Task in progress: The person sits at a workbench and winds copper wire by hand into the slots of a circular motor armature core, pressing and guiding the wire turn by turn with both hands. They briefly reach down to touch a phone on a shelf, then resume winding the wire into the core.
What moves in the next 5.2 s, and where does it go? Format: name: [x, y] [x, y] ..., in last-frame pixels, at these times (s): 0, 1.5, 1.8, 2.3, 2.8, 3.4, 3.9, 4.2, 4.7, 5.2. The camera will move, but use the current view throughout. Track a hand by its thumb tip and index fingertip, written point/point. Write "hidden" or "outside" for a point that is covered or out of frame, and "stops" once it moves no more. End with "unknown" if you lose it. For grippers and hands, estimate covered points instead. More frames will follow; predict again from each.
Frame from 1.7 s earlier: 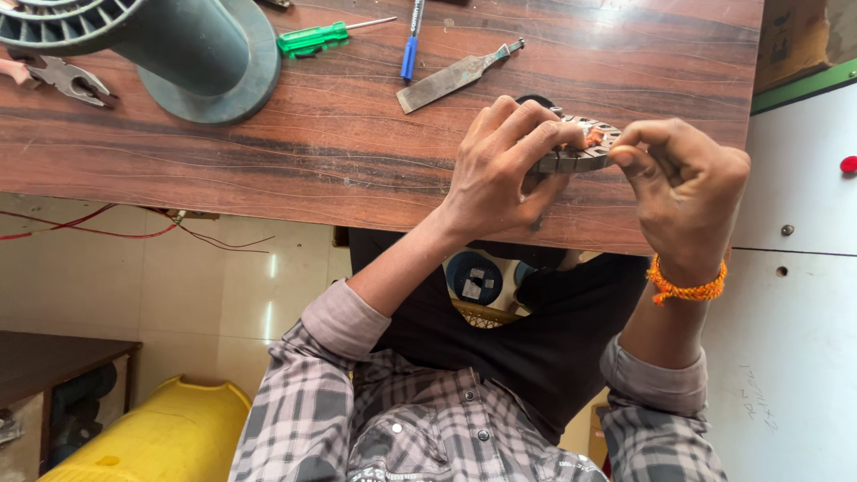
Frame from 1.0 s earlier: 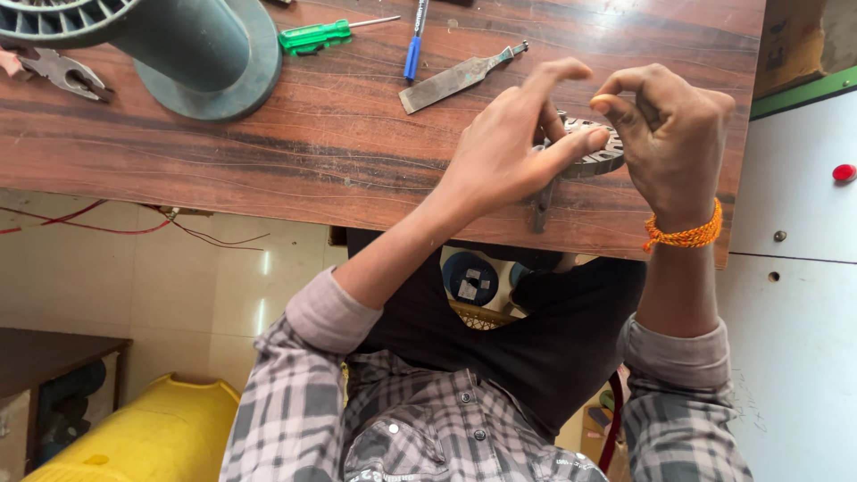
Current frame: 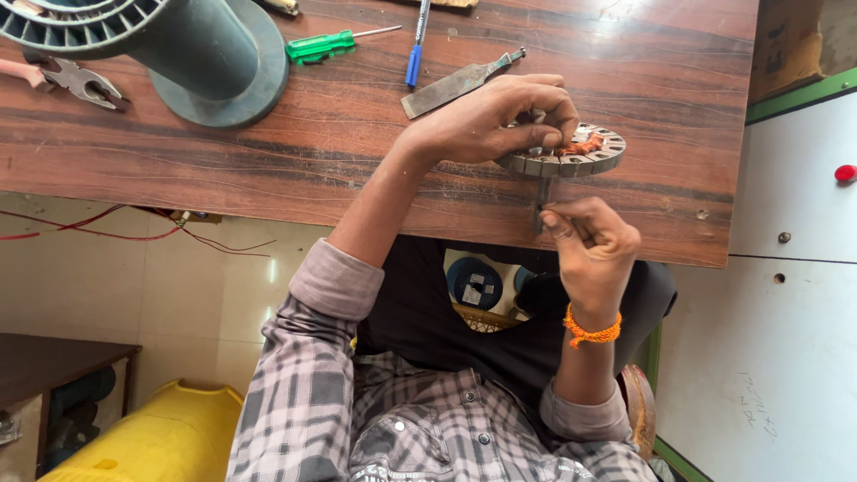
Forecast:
thin copper wire: [549, 190] [590, 174] [586, 127] [584, 147] [549, 178] [554, 184] [541, 179] [536, 189] [570, 194] [585, 188]
left hand: [559, 148]/[563, 138] [549, 175]/[572, 143] [578, 190]/[572, 105] [562, 141]/[568, 133] [559, 141]/[561, 136] [557, 140]/[559, 135] [553, 140]/[554, 137] [550, 138]/[552, 137] [555, 178]/[569, 135] [558, 177]/[572, 144]
right hand: [544, 213]/[552, 215] [596, 172]/[608, 175] [588, 105]/[598, 105] [595, 136]/[605, 144] [543, 192]/[555, 185] [556, 201]/[565, 200] [539, 201]/[550, 197] [533, 212]/[541, 209] [582, 213]/[590, 213] [598, 198]/[604, 193]

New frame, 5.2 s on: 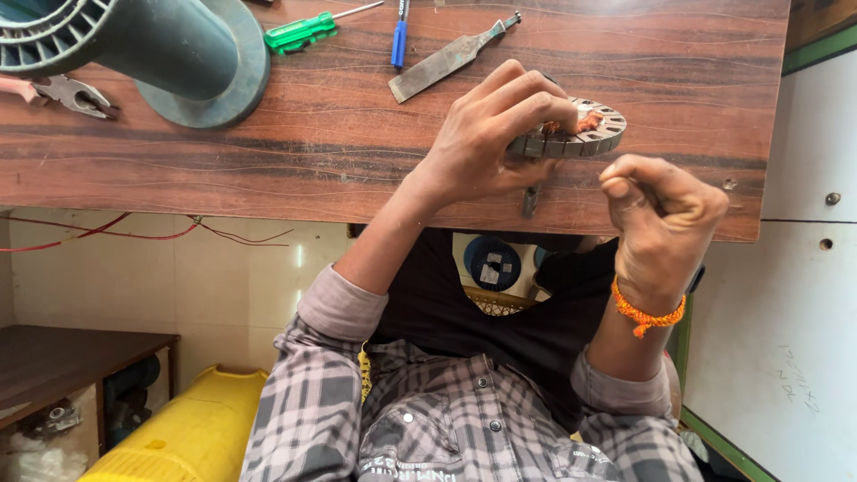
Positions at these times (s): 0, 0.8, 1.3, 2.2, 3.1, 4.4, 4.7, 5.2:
thin copper wire: [589, 166] [606, 147] [591, 87] [559, 145] [609, 170] [592, 109] [586, 76] [575, 123]
left hand: [559, 155]/[571, 120] [563, 150]/[574, 115] [571, 162]/[575, 90] [558, 120]/[565, 113] [560, 155]/[576, 118] [554, 157]/[575, 114] [570, 160]/[575, 100] [562, 117]/[571, 109]
right hand: [603, 177]/[611, 171] [614, 139]/[621, 140] [598, 57]/[607, 65] [554, 168]/[567, 163] [630, 179]/[637, 176] [591, 79]/[605, 90] [591, 50]/[602, 51] [582, 116]/[594, 111]

